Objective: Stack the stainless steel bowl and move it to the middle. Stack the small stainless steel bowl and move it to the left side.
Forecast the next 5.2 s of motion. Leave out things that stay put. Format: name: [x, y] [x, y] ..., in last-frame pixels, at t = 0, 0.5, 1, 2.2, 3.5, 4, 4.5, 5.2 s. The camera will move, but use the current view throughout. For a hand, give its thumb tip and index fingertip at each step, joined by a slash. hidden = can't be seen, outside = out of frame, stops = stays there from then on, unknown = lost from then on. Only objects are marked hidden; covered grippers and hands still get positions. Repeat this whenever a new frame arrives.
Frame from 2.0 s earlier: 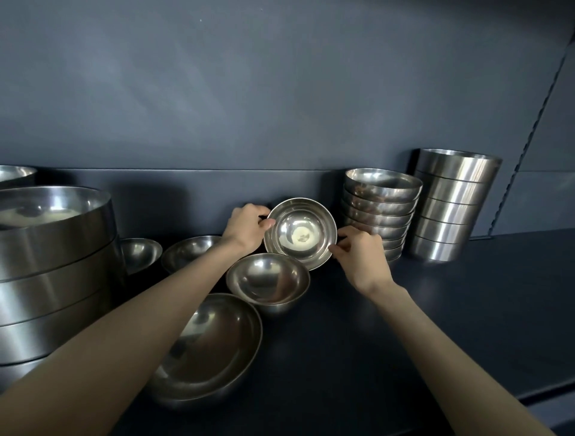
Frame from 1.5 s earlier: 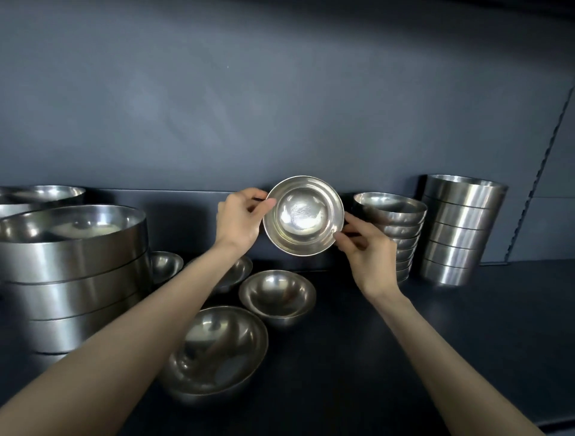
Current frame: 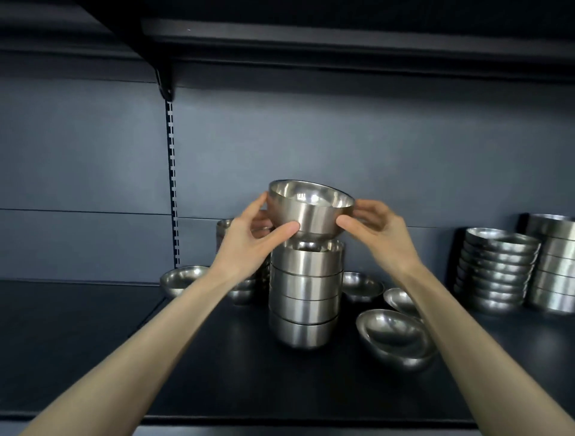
large steel bowl: [310, 209] [310, 231] [310, 232] [256, 230] stops
stack of large steel bowls: [305, 292] [305, 292] [305, 292] [255, 289] stops
small steel bowl: [395, 338] [395, 338] [395, 338] [395, 338] [395, 338] [395, 338] [426, 319] [425, 289]
left hand: [295, 223]/[276, 189] [297, 242]/[289, 237] [299, 249]/[282, 232] [251, 298]/[226, 250] [385, 347]/[370, 298] [399, 379]/[340, 320] [425, 353]/[387, 315] [426, 307]/[395, 287]
right hand: [339, 221]/[346, 205] [335, 234]/[344, 229] [332, 237]/[343, 228] [265, 258]/[284, 221] [438, 332]/[432, 300] [438, 367]/[423, 327] [458, 339]/[462, 307] [447, 304]/[449, 283]

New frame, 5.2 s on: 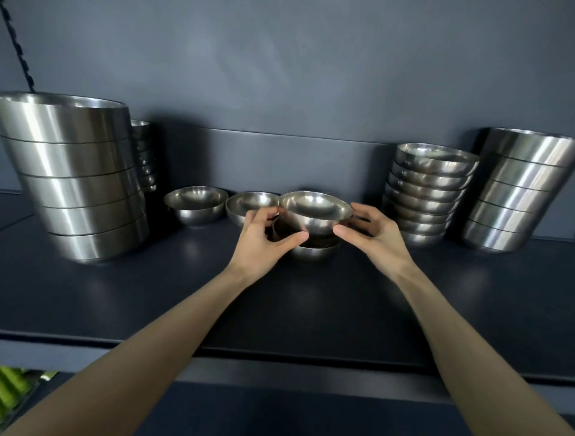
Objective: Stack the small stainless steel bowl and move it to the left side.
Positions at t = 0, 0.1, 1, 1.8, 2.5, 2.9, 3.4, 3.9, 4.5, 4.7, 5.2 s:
small steel bowl: [314, 212] [314, 213] [311, 224] [256, 169] [270, 181] [287, 189] [289, 191] [289, 191] [288, 188] [276, 171] [214, 159]
small steel bowl: [310, 248] [310, 248] [309, 250] [256, 198] [268, 207] [286, 213] [288, 215] [288, 215] [286, 213] [274, 197] [216, 185]
small steel bowl: [249, 206] [249, 206] [249, 206] [249, 206] [249, 206] [285, 225] [288, 227] [287, 228] [286, 226] [274, 211] [218, 200]
left hand: [307, 233]/[286, 209] [306, 234]/[286, 211] [301, 262]/[286, 234] [247, 207]/[231, 182] [264, 215]/[254, 199] [280, 225]/[272, 206] [279, 221]/[271, 205] [279, 222]/[271, 204] [279, 225]/[270, 211] [268, 210]/[256, 192] [211, 197]/[192, 181]
right hand: [334, 231]/[345, 207] [334, 232]/[345, 207] [328, 247]/[330, 224] [272, 188]/[280, 173] [286, 199]/[292, 180] [301, 206]/[307, 191] [302, 211]/[308, 195] [303, 209]/[309, 194] [302, 208]/[307, 193] [292, 192]/[296, 175] [233, 179]/[234, 166]

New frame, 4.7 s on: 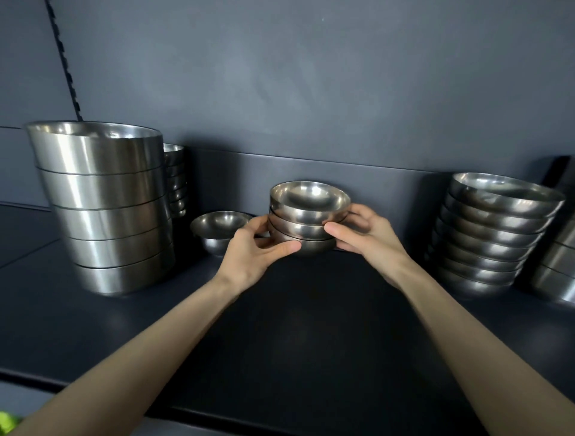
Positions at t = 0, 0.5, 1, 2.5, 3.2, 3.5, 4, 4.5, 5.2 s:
small steel bowl: [310, 201] [244, 187] [234, 185] [248, 241] [245, 242] [115, 286] outside outside [70, 158]
small steel bowl: [307, 230] [244, 215] [235, 213] [246, 274] [242, 279] [117, 336] outside outside [70, 182]
small steel bowl: [307, 247] [246, 229] [239, 225] [227, 302] [220, 309] [54, 406] outside outside [55, 193]
small steel bowl: [218, 230] [218, 230] [218, 230] [246, 309] [241, 321] [121, 404] outside outside [58, 207]
left hand: [300, 245]/[287, 223] [239, 228]/[220, 208] [232, 225]/[199, 201] [232, 292]/[229, 265] [223, 323]/[223, 262] [71, 422]/[98, 305] outside outside [48, 203]/[70, 179]
right hand: [327, 226]/[332, 205] [263, 208]/[264, 193] [253, 203]/[252, 185] [261, 271]/[271, 260] [250, 291]/[279, 251] [93, 390]/[194, 285] outside outside [48, 183]/[94, 169]

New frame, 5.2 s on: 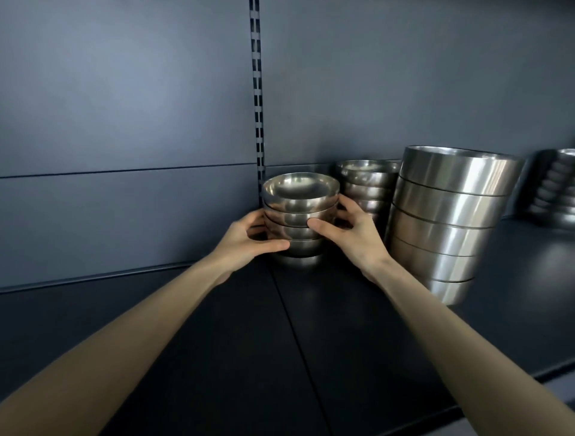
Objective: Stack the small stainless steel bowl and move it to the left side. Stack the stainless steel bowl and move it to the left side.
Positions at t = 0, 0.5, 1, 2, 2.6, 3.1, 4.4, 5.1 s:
large steel bowl: [460, 171] [460, 171] [460, 171] [460, 171] [460, 171] [460, 171] [462, 165] outside
stack of large steel bowls: [442, 239] [442, 239] [442, 239] [442, 239] [442, 239] [442, 239] [462, 234] outside
small steel bowl: [301, 191] [297, 201] stops
small steel bowl: [299, 218] [297, 227] stops
small steel bowl: [298, 233] [296, 242] [295, 245] [296, 240] stops
left hand: [287, 247]/[280, 216] [282, 254]/[277, 221] [280, 257]/[275, 224] [265, 230]/[257, 191] [537, 408]/[488, 298] [489, 318]/[445, 252] [498, 287]/[417, 242] outside/[513, 355]
right hand: [307, 223]/[322, 198] [301, 233]/[318, 208] [302, 237]/[319, 213] [340, 238]/[348, 195] outside [551, 269]/[528, 222] [523, 236]/[469, 209] outside

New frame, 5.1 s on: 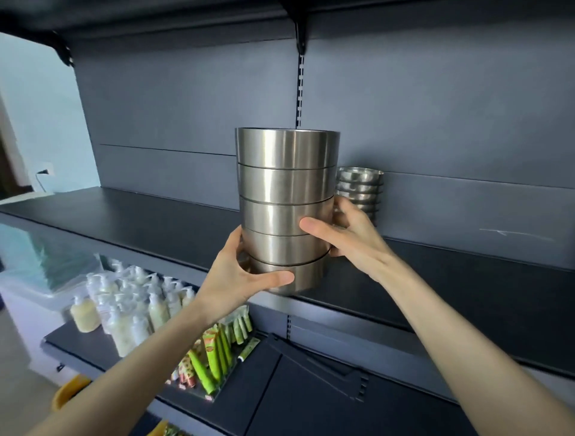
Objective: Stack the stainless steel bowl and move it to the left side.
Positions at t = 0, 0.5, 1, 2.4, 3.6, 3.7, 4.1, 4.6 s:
large steel bowl: [287, 149] [86, 126] [13, 102] [96, 139] [105, 140] stops
stack of large steel bowls: [287, 221] [89, 210] [22, 166] [92, 166] [99, 167] stops
left hand: [292, 281]/[266, 227] [56, 276]/[59, 209] outside [71, 182]/[84, 168] [76, 181]/[90, 167] [75, 183]/[84, 173] [49, 157]/[62, 142] [28, 182]/[51, 157]
right hand: [300, 221]/[307, 202] [64, 209]/[111, 188] outside/[34, 152] [64, 160]/[98, 157] [71, 161]/[108, 157] [83, 167]/[111, 159] [79, 160]/[96, 143] [40, 190]/[65, 166]

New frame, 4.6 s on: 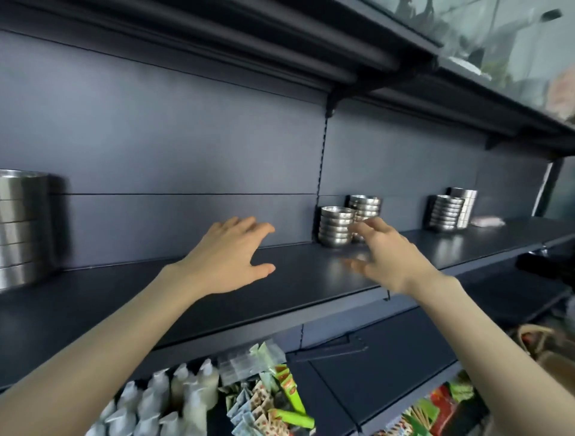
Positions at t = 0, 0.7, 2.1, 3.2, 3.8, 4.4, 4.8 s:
stack of large steel bowls: [464, 208] [464, 208] [464, 208] [466, 206] [482, 204] [516, 212] [528, 219]
left hand: [279, 260]/[277, 222] [408, 222]/[403, 199] [479, 211]/[473, 200] [474, 222]/[447, 211] [490, 221]/[462, 209] [528, 233]/[493, 217] [544, 245]/[507, 228]
right hand: [343, 257]/[348, 226] [439, 225]/[439, 202] [487, 208]/[487, 198] [476, 204]/[464, 199] [492, 203]/[482, 198] [534, 210]/[511, 201] [557, 217]/[523, 206]

